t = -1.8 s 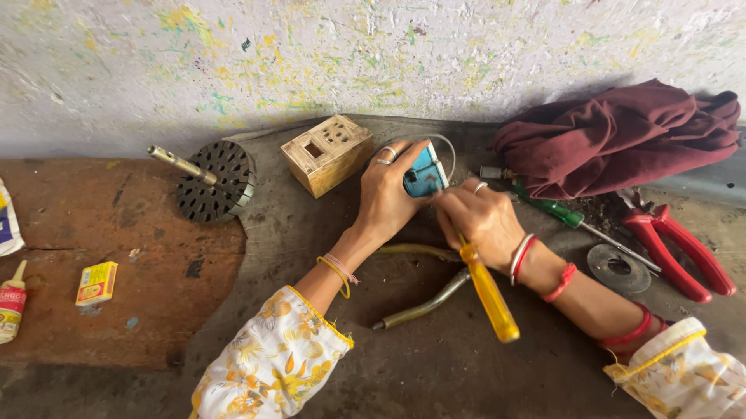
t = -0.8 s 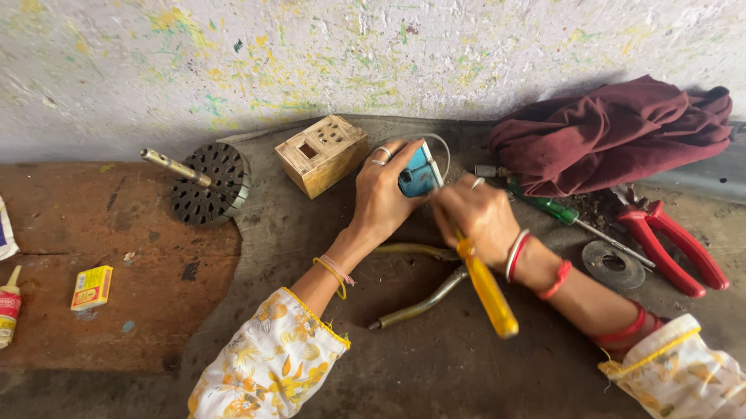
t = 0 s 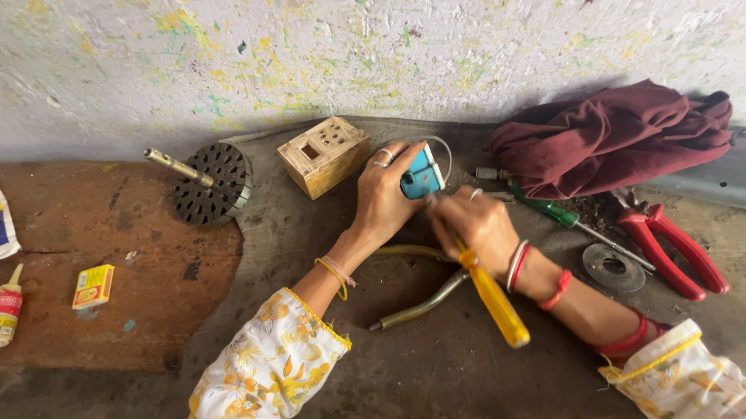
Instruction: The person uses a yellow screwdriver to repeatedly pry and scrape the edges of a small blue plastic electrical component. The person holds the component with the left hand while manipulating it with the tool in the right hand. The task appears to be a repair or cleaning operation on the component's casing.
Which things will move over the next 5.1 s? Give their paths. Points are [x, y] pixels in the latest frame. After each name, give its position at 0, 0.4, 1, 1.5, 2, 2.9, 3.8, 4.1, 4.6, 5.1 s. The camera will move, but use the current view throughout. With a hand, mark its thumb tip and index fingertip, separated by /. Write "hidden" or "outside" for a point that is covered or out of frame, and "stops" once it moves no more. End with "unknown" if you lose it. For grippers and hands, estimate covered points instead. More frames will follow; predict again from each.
yellow-handled screwdriver: [478, 274] [483, 256] [511, 242] [532, 216] [564, 195] [552, 212] [509, 225] [500, 224] [516, 195] [591, 188]
blue plastic electrical component: [421, 176] [419, 176] [416, 171] [420, 168] [421, 172] [432, 173] [432, 173] [433, 179] [434, 189] [414, 169]
maroon cloth: [612, 139] [612, 139] [612, 139] [612, 139] [612, 139] [603, 121] [571, 152] [571, 151] [580, 143] [547, 158]
left hand: [428, 195]/[422, 143] [429, 198]/[420, 147] [430, 192]/[433, 165] [432, 193]/[430, 182] [438, 199]/[432, 185] [449, 196]/[459, 162] [449, 197]/[463, 172] [431, 194]/[456, 171] [443, 201]/[450, 160] [426, 177]/[397, 132]
right hand: [439, 215]/[435, 210] [438, 208]/[436, 201] [446, 201]/[454, 198] [451, 195]/[458, 196] [486, 158]/[491, 165] [530, 126]/[536, 121] [473, 163]/[475, 149] [471, 174]/[468, 153] [503, 141]/[514, 127] [565, 116]/[562, 120]

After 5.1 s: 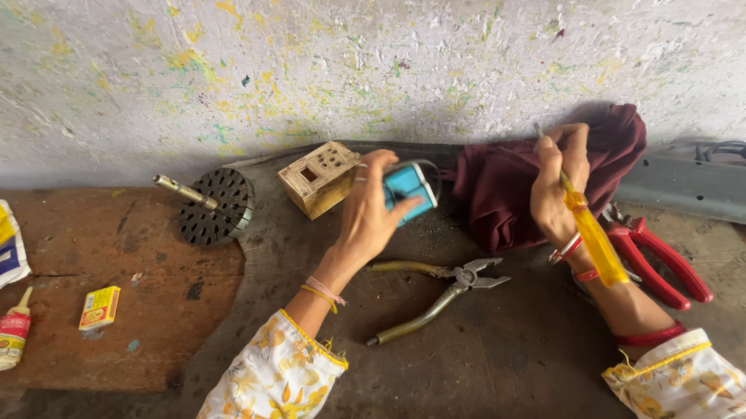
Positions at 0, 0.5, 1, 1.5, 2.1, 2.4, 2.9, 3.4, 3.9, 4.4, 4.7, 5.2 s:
yellow-handled screwdriver: [579, 208] [563, 179] [540, 173] [535, 154] [552, 157] [535, 184] [515, 238] [541, 161] [528, 165] [514, 207] [490, 257] [489, 262]
maroon cloth: [536, 180] [543, 183] [538, 184] [525, 190] [547, 166] [543, 166] [540, 173] stops
left hand: [421, 199]/[392, 157] [437, 212]/[421, 170] [447, 218]/[442, 217] [433, 204]/[432, 195] [418, 198]/[415, 167] [415, 217]/[404, 163] [417, 219]/[412, 171] [418, 217]/[413, 169] stops
right hand: [551, 141]/[549, 145] [491, 166]/[483, 210] [490, 164]/[469, 190] [560, 130]/[522, 154] [511, 148]/[512, 152] [499, 171]/[498, 167] [482, 211]/[487, 204] [561, 144]/[527, 161] [516, 151]/[506, 161] [460, 198]/[458, 194] [441, 226]/[446, 222] [446, 213]/[455, 216]

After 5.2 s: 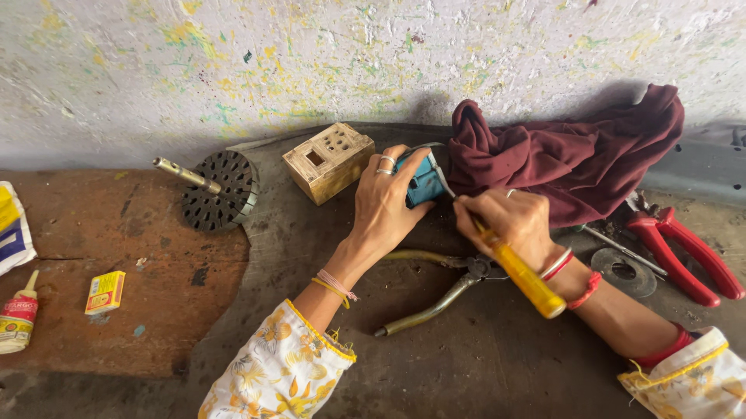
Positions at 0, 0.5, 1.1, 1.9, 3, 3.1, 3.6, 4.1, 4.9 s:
yellow-handled screwdriver: [504, 254] [508, 248] [508, 241] [524, 203] [539, 190] [535, 202] [508, 237] [514, 217] [509, 214]
left hand: [427, 206]/[425, 150] [437, 209]/[404, 131] [422, 209]/[421, 140] [424, 210]/[425, 143] [427, 213]/[427, 145] [430, 217]/[429, 148] [433, 211]/[434, 155] stops
right hand: [459, 202]/[468, 204] [462, 206]/[473, 208] [465, 209]/[469, 207] [469, 186]/[465, 200] [483, 179]/[479, 193] [477, 187]/[473, 200] [447, 218]/[449, 211] [447, 207]/[445, 202] [448, 195]/[454, 203]

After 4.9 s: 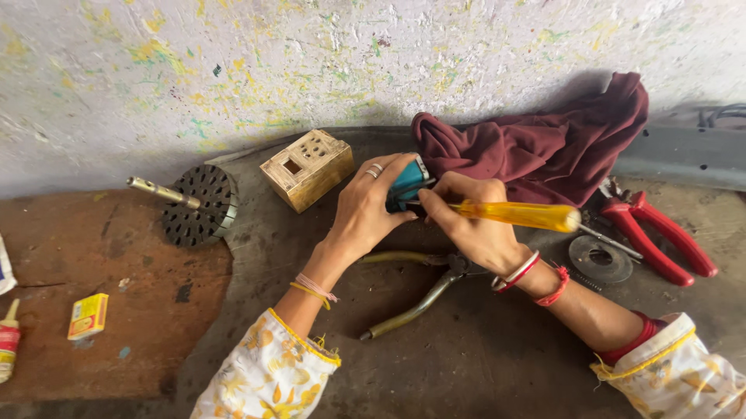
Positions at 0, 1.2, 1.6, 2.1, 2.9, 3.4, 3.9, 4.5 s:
yellow-handled screwdriver: [487, 211] [479, 226] [491, 220] [483, 229] [488, 234] [483, 238] [498, 214] [515, 223]
left hand: [412, 216]/[412, 154] [392, 170]/[396, 160] [392, 169]/[396, 159] [394, 171]/[397, 159] [394, 171]/[394, 158] [394, 170]/[392, 158] [400, 177]/[393, 160] [388, 172]/[389, 149]
right hand: [427, 195]/[433, 203] [424, 211]/[428, 203] [434, 202]/[439, 197] [426, 210]/[430, 203] [426, 206]/[433, 203] [426, 212]/[433, 207] [437, 198]/[443, 201] [456, 182]/[461, 186]

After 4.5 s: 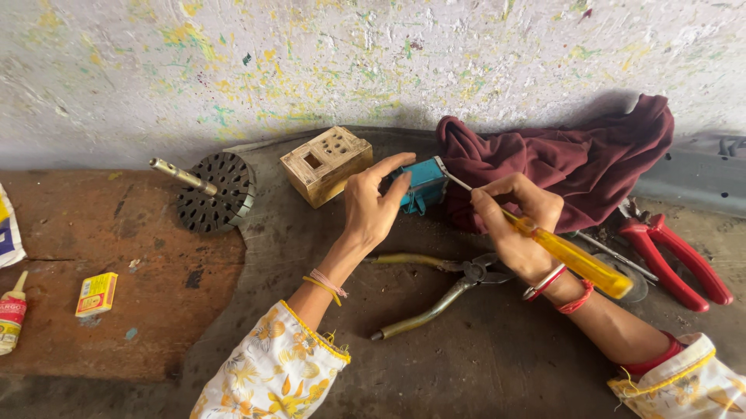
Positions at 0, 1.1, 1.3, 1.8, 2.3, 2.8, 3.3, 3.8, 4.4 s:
yellow-handled screwdriver: [536, 234] [503, 254] [506, 256] [507, 251] [526, 247] [545, 226] [511, 246] [506, 266] [501, 263]
left hand: [409, 175]/[411, 153] [424, 197]/[421, 165] [425, 195]/[419, 158] [434, 204]/[433, 168] [435, 207]/[435, 168] [422, 198]/[421, 154] [423, 201]/[416, 155] [422, 202]/[420, 166] [421, 202]/[420, 166]
right hand: [479, 190]/[483, 193] [460, 202]/[469, 206] [462, 205]/[473, 211] [466, 199]/[480, 209] [478, 196]/[491, 209] [482, 193]/[492, 206] [466, 208]/[463, 195] [460, 221]/[456, 213] [457, 221]/[455, 213]

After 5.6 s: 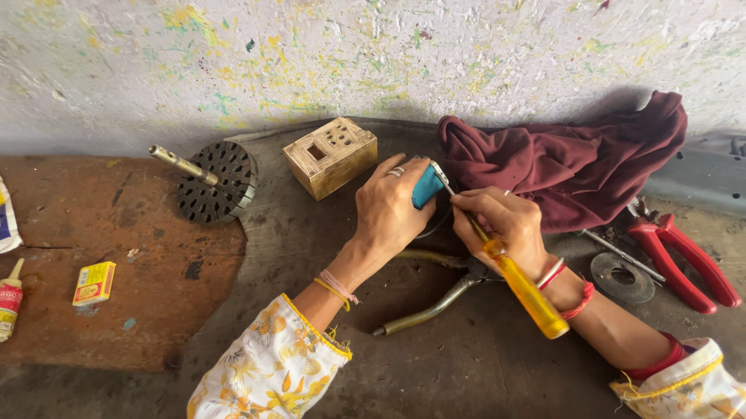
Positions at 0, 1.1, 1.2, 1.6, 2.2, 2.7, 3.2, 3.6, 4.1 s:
yellow-handled screwdriver: [502, 258] [514, 271] [520, 262] [517, 265] [509, 258] [527, 268] [518, 234] [550, 201] [572, 168]
blue plastic electrical component: [428, 185] [429, 188] [425, 185] [425, 184] [425, 186] [425, 186] [422, 184] [414, 176] [410, 170]
left hand: [431, 198]/[427, 158] [427, 203]/[432, 165] [425, 198]/[428, 162] [424, 199]/[430, 164] [424, 199]/[430, 164] [424, 199]/[429, 163] [425, 194]/[427, 164] [429, 194]/[406, 135] [416, 183]/[409, 141]
right hand: [460, 215]/[460, 201] [467, 225]/[469, 219] [470, 221]/[474, 218] [470, 215]/[470, 207] [468, 214]/[470, 206] [487, 202]/[488, 196] [468, 200]/[468, 190] [484, 181]/[483, 168] [492, 173]/[491, 172]

